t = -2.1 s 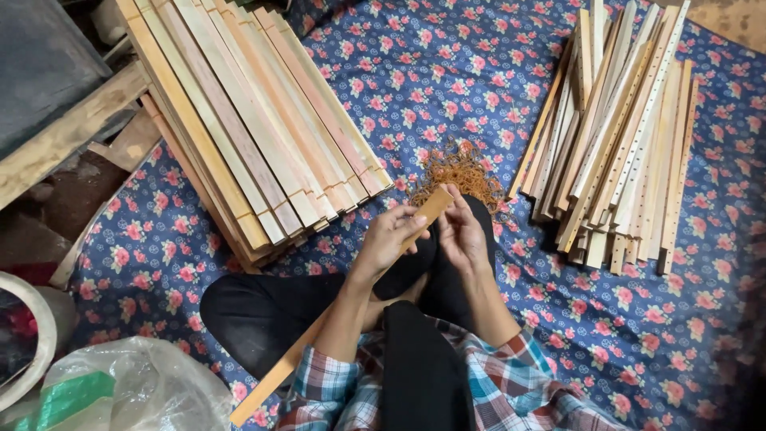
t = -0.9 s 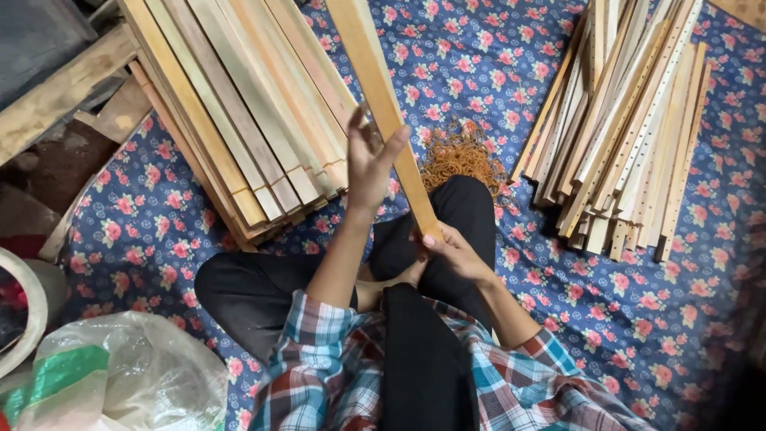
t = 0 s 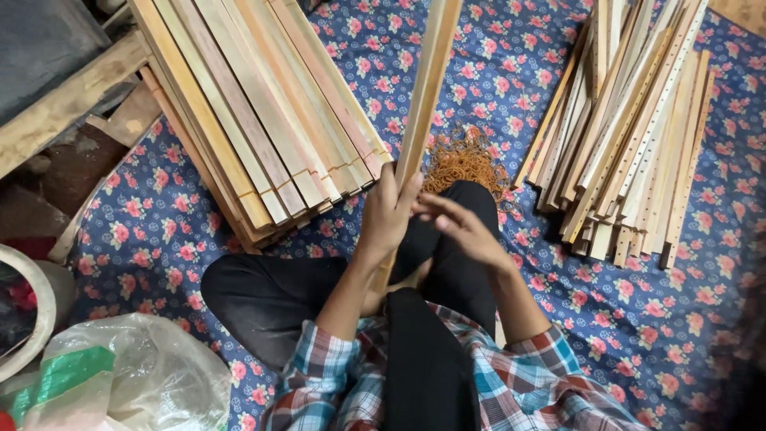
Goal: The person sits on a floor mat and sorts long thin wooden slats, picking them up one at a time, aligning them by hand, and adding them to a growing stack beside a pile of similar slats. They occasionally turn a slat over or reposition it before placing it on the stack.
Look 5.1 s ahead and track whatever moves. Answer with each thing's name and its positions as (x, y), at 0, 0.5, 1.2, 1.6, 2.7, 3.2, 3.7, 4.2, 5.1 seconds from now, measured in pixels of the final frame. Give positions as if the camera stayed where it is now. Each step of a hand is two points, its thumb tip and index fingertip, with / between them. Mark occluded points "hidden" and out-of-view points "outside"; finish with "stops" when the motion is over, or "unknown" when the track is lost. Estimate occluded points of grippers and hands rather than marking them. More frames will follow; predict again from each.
pale yellow wooden slat bundle: (420, 117) (422, 222) (377, 265) (359, 267) (348, 272) (339, 290) (343, 265) (289, 271) (396, 103)
orange rubber band: hidden hidden hidden hidden (450, 193) (419, 207) (432, 194) (426, 207) (416, 236)
left hand: (421, 178)/(411, 173) (388, 277)/(371, 252) (403, 231)/(390, 215) (407, 211)/(402, 214) (406, 214)/(409, 217) (401, 216)/(407, 220) (405, 192)/(409, 203) (411, 225)/(408, 236) (416, 134)/(412, 146)
right hand: (435, 219)/(420, 194) (528, 145)/(524, 122) (443, 189)/(447, 170) (489, 165)/(487, 159) (451, 187)/(451, 173) (427, 210)/(420, 185) (465, 207)/(468, 171) (436, 225)/(437, 206) (404, 249)/(400, 241)

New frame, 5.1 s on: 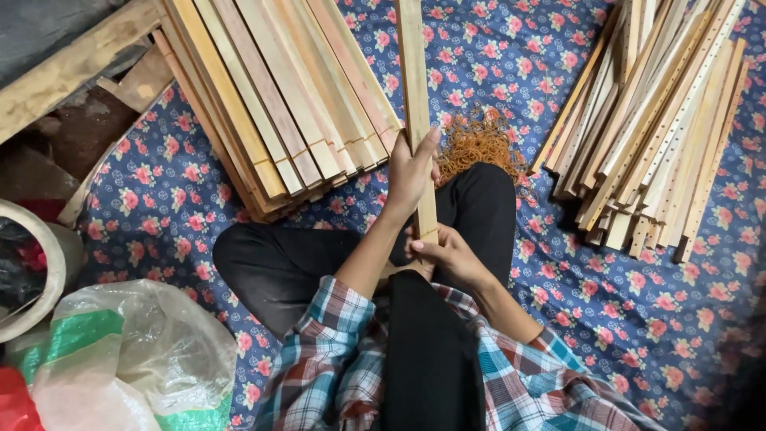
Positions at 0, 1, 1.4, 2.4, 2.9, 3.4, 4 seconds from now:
pale yellow wooden slat bundle: (415, 93) (368, 68) (326, 30) (334, 31) (343, 42) stops
orange-brown wooden slat: (573, 92) (573, 92) (573, 92) (573, 92) (556, 92) (509, 116) (494, 128)
left hand: (435, 128)/(429, 140) (411, 133)/(407, 141) (391, 116)/(360, 85) (422, 133)/(411, 117) (485, 180)/(488, 178) (492, 168)/(497, 163) (481, 172)/(484, 174)
right hand: (414, 244)/(409, 236) (391, 216)/(411, 182) (374, 154)/(381, 141) (411, 166)/(414, 154) (515, 171)/(525, 167) (484, 200)/(484, 197) (545, 167)/(534, 173)

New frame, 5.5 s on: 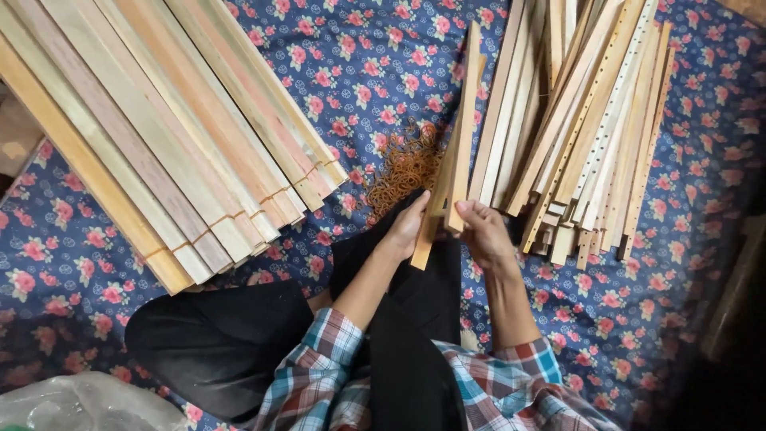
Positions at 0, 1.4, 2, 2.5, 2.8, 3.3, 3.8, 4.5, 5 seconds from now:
orange-brown wooden slat: (445, 174) (361, 269) (295, 326) (294, 326) (293, 328) (293, 326) (289, 332) (267, 357) (279, 349)
pale pinkish wooden slat: (464, 129) (364, 253) (300, 312) (300, 311) (298, 313) (299, 311) (293, 320) (276, 341) (287, 332)
left hand: (427, 193)/(439, 199) (262, 353)/(270, 324) (347, 288)/(331, 265) (343, 288)/(327, 263) (340, 288)/(328, 264) (339, 286)/(327, 264) (400, 224)/(392, 231) (383, 242)/(380, 248) (385, 237)/(385, 232)
right hand: (460, 202)/(457, 209) (421, 193)/(421, 175) (375, 229)/(379, 216) (388, 227)/(377, 215) (388, 228)/(377, 217) (388, 228)/(377, 218) (380, 243)/(371, 236) (439, 144)/(445, 144) (419, 190)/(423, 189)

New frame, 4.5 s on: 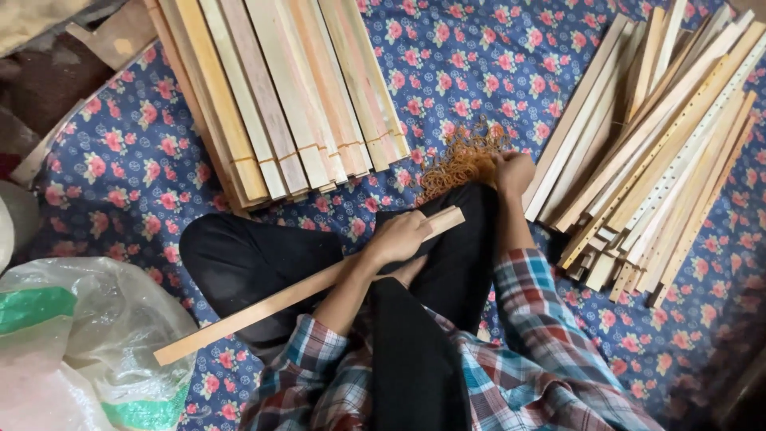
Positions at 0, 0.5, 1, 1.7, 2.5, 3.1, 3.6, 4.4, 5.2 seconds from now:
orange-brown wooden slat: (311, 289) (322, 284) (325, 291) (323, 301) (319, 299) (344, 313) (271, 318) (394, 124) (430, 136)
pale pinkish wooden slat: (311, 286) (322, 281) (325, 289) (324, 299) (319, 297) (344, 310) (271, 315) (394, 124) (432, 136)
orange rubber band: hidden (474, 190) (467, 208) (451, 221) (434, 236) (447, 234) (441, 242) (431, 257) hidden
left hand: (431, 222)/(422, 231) (434, 217)/(431, 216) (435, 228)/(437, 229) (434, 245)/(436, 246) (429, 238)/(422, 227) (419, 223)/(420, 221) (419, 266)/(424, 259) (425, 154)/(365, 112) (454, 169)/(440, 174)
right hand: (491, 156)/(497, 157) (473, 184)/(477, 184) (479, 209)/(477, 191) (458, 220)/(448, 210) (440, 247)/(442, 215) (487, 247)/(489, 214) (435, 252)/(440, 230) (425, 268)/(415, 263) (405, 276)/(399, 260)

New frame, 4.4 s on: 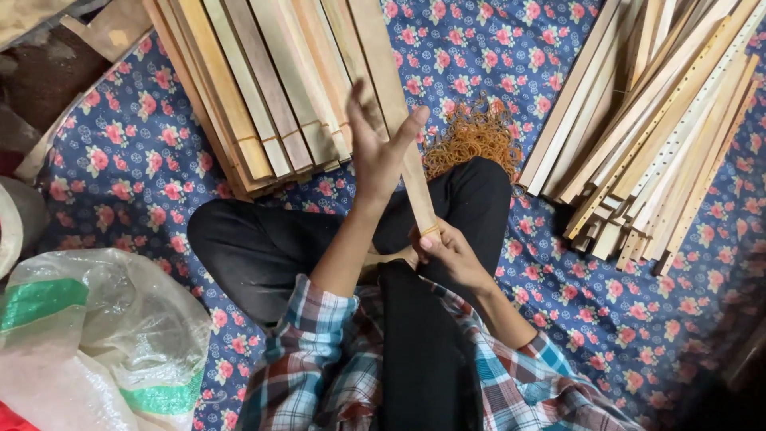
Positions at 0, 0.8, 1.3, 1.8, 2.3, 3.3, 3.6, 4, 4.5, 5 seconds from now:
orange-brown wooden slat: (390, 96) (427, 106) (430, 103) (401, 185) (370, 204) (348, 228) (347, 230) (347, 244) (346, 244) (341, 237)
pale pinkish wooden slat: (390, 96) (429, 106) (436, 103) (400, 189) (369, 201) (350, 232) (348, 234) (347, 240) stops
orange rubber band: (429, 230) hidden hidden hidden (254, 283) (233, 298) (230, 304) (225, 313) (223, 316) (226, 321)
orange rubber band: hidden hidden hidden hidden hidden hidden hidden hidden (459, 177) (472, 187)
left hand: (422, 119)/(361, 80) (451, 138)/(437, 145) (450, 154)/(429, 156) (351, 226)/(331, 214) (436, 186)/(410, 150) (446, 152)/(434, 161) (447, 156)/(436, 164) (456, 183)/(447, 188) (459, 181)/(451, 184) (444, 161)/(426, 170)
right hand: (422, 241)/(413, 237) (403, 250)/(397, 234) (388, 265)/(387, 235) (560, 96)/(559, 72) (492, 117)/(499, 95) (463, 154)/(464, 147) (479, 165)/(482, 151) (490, 156)/(504, 134) (469, 187)/(481, 164) (534, 211)/(528, 225)

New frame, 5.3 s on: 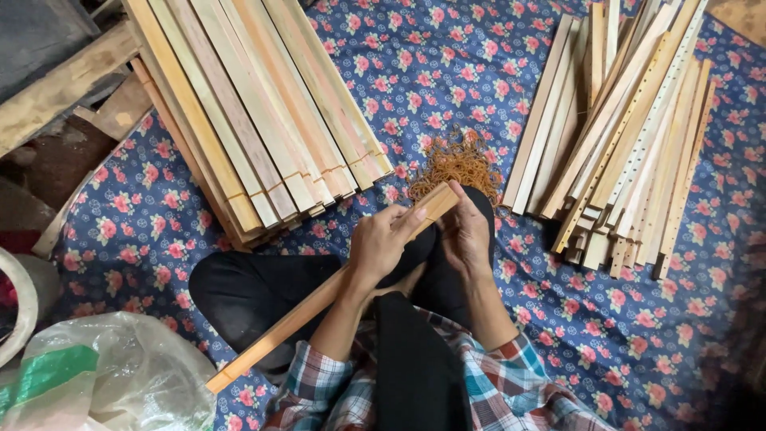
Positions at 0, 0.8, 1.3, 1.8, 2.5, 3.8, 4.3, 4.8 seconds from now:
orange-brown wooden slat: (334, 287) (299, 126) (393, 118) (412, 134) (403, 131) (293, 52) (304, 52) (310, 68)
pale pinkish wooden slat: (333, 285) (302, 124) (393, 118) (411, 133) (403, 130) hidden hidden hidden
orange rubber band: (426, 217) (421, 264) hidden hidden hidden hidden hidden hidden
left hand: (423, 213)/(412, 224) (434, 239)/(430, 204) (429, 171)/(419, 179) (436, 186)/(428, 193) (435, 209)/(428, 208) (364, 152)/(330, 110) (351, 138)/(331, 104) (469, 198)/(477, 191)
right hand: (458, 201)/(455, 184) (423, 278)/(417, 277) (414, 258)/(411, 259) (409, 254)/(408, 247) (404, 282)/(408, 258) (340, 175)/(341, 155) (341, 176)/(335, 154) (506, 203)/(508, 198)

